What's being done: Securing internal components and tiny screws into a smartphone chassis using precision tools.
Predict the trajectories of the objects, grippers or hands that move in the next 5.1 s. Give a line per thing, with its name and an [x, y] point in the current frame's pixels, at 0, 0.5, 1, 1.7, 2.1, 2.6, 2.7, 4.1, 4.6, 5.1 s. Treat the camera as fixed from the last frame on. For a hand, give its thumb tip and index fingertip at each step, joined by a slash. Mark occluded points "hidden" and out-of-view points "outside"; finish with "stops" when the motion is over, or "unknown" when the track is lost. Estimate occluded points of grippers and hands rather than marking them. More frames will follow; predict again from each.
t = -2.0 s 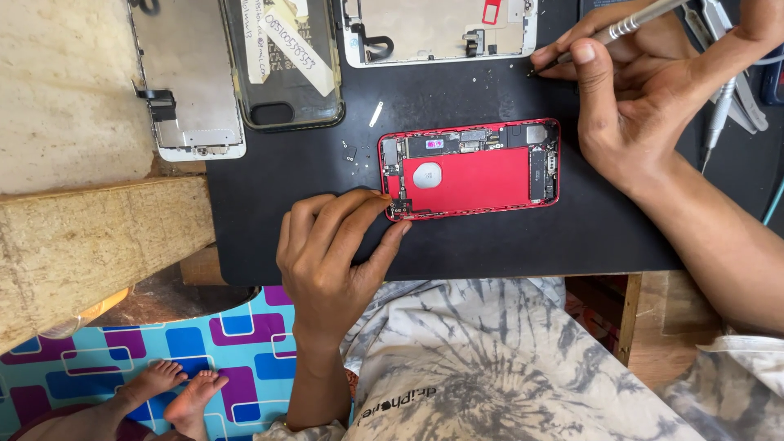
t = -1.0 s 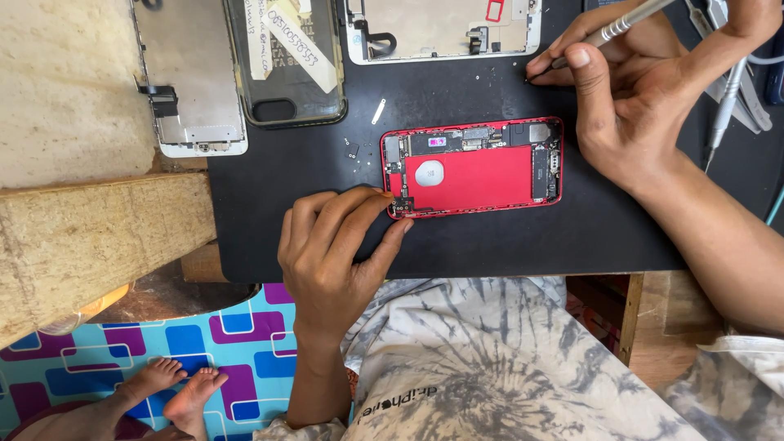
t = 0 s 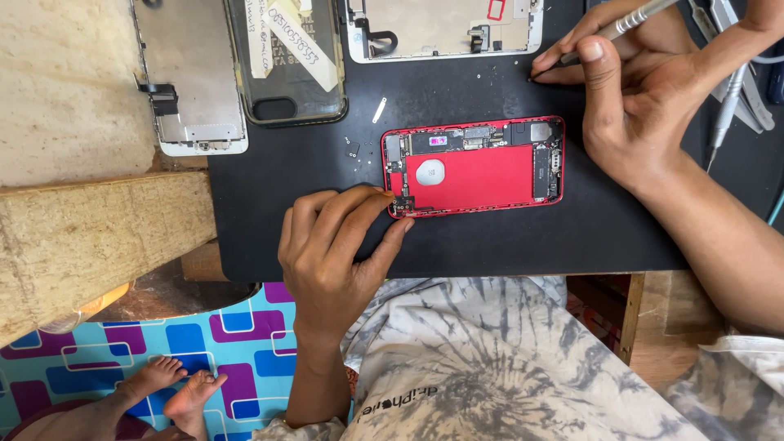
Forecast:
silver precision screwdriver with green cap: [630, 21] [626, 20] [636, 53] [623, 42] [618, 52] [621, 55] [628, 43] [626, 22] [626, 22] [623, 57]
right hand: [598, 32]/outside [596, 32]/[758, 4] [586, 71]/[708, 23] [579, 63]/[733, 22] [572, 71]/[681, 20] [582, 67]/[683, 20] [588, 63]/[690, 16] [573, 42]/[760, 7] [571, 43]/[759, 10] [565, 68]/[733, 27]

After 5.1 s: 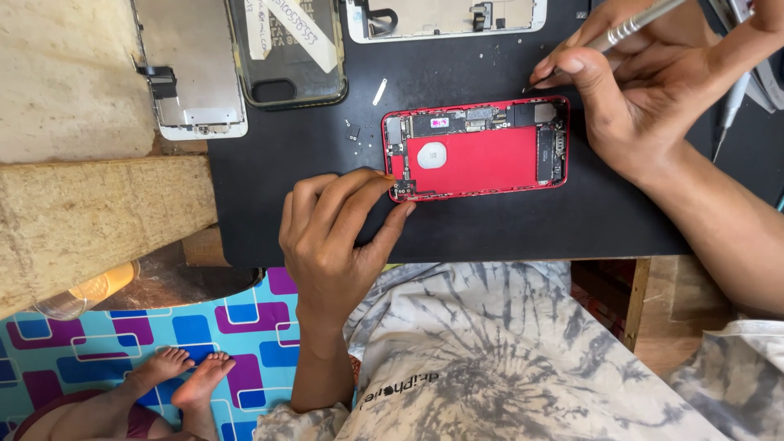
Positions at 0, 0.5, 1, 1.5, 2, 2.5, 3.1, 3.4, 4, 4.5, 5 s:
silver precision screwdriver with green cap: [627, 28] [600, 59] [596, 58] [568, 110] [566, 112] [575, 103] [574, 111] [582, 108] [598, 86] [571, 104] [572, 108]
right hand: [568, 44]/outside [538, 93]/[657, 18] [536, 87]/[649, 21] [525, 136]/[623, 90] [538, 125]/[616, 96] [533, 119]/[630, 88] [536, 120]/[626, 95] [540, 119]/[634, 84] [554, 97]/[664, 71] [542, 119]/[634, 83] [541, 122]/[637, 88]

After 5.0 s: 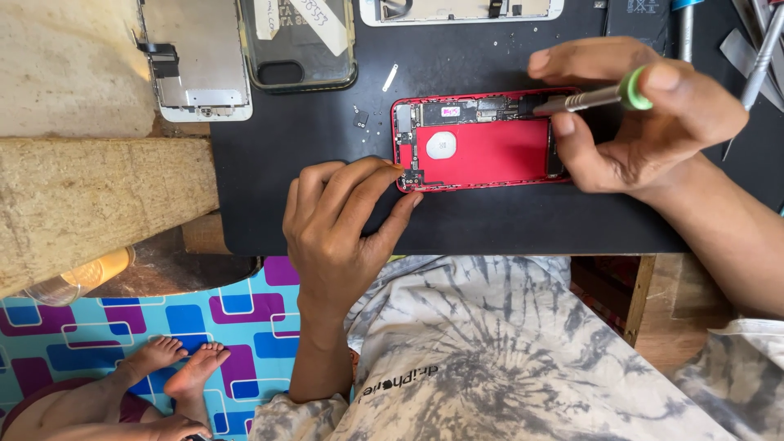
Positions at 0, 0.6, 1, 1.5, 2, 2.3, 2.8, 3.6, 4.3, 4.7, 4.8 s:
silver precision screwdriver with green cap: [590, 99] [618, 79] [654, 35] [571, 74] [571, 72] [568, 77] [570, 81] [538, 98] [531, 94] stops
right hand: [555, 114]/[664, 77] [557, 93]/[688, 53] [591, 57]/outside [522, 87]/[642, 36] [521, 94]/[637, 45] [520, 96]/[634, 54] [519, 97]/[631, 55] [510, 116]/[591, 71] [504, 108]/[583, 67] [498, 109]/[583, 64] [495, 116]/[574, 67]

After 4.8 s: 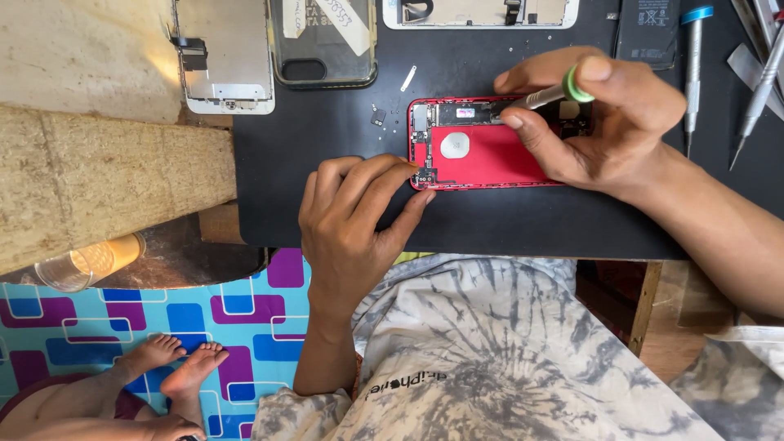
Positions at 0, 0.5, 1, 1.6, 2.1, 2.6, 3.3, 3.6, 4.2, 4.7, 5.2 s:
silver precision screwdriver with green cap: [546, 96] [636, 37] [551, 128] [548, 132] [540, 137] [661, 29] outside outside outside outside outside
left hand: [431, 182]/[414, 170] [427, 186]/[409, 170] [426, 186]/[407, 169] [427, 186]/[412, 183] [425, 183]/[415, 186] [431, 185]/[418, 180] stops
right hand: [510, 115]/[592, 63] outside/[613, 45] [545, 123]/[529, 108] [548, 126]/[532, 110] [548, 128]/[523, 111] [647, 61]/[624, 42] outside outside [626, 1]/outside outside outside

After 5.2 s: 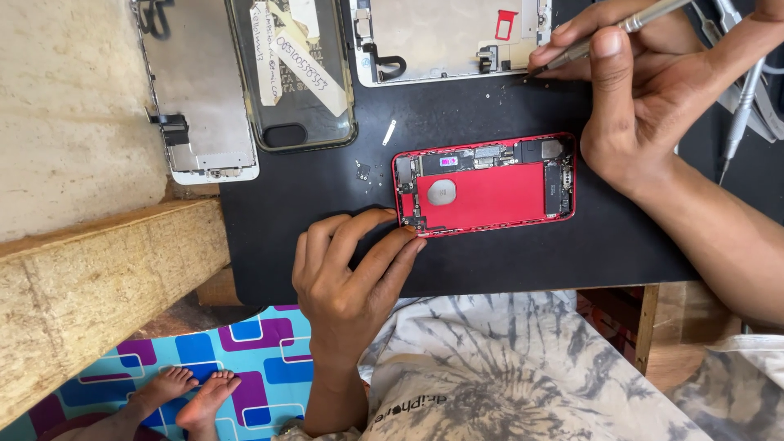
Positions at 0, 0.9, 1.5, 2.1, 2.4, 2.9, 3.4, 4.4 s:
silver precision screwdriver with green cap: [635, 23] [524, 109] [545, 93] [645, 2] [608, 23] [616, 13] [609, 19] [611, 22]
right hand: [611, 35]/outside [528, 98]/[498, 94] [545, 84]/[512, 73] [621, 21]/outside [576, 49]/outside [582, 40]/outside [584, 55]/[730, 5] [584, 46]/outside

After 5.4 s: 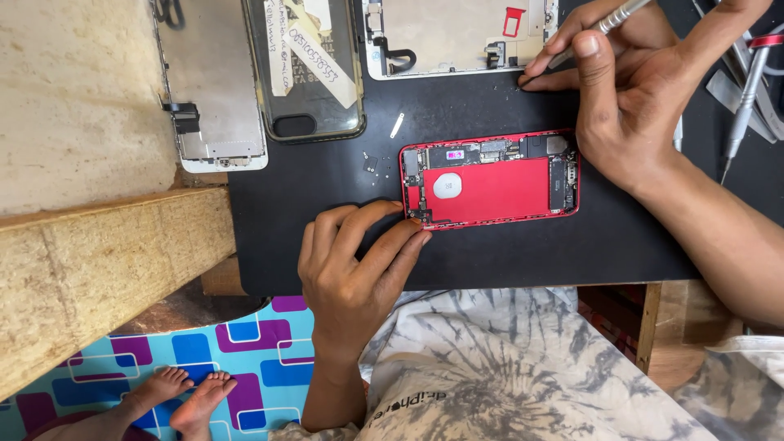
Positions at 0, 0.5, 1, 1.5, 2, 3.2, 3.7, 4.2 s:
silver precision screwdriver with green cap: [615, 18] [633, 28] [576, 66] [487, 79] [479, 83] [451, 127] [457, 122] [458, 122]
right hand: [590, 34]/outside [608, 35]/outside [552, 74]/[653, 28] [460, 106]/[520, 41] [456, 105]/[509, 39] [439, 145]/[470, 101] [442, 141]/[482, 91] [442, 141]/[485, 90]

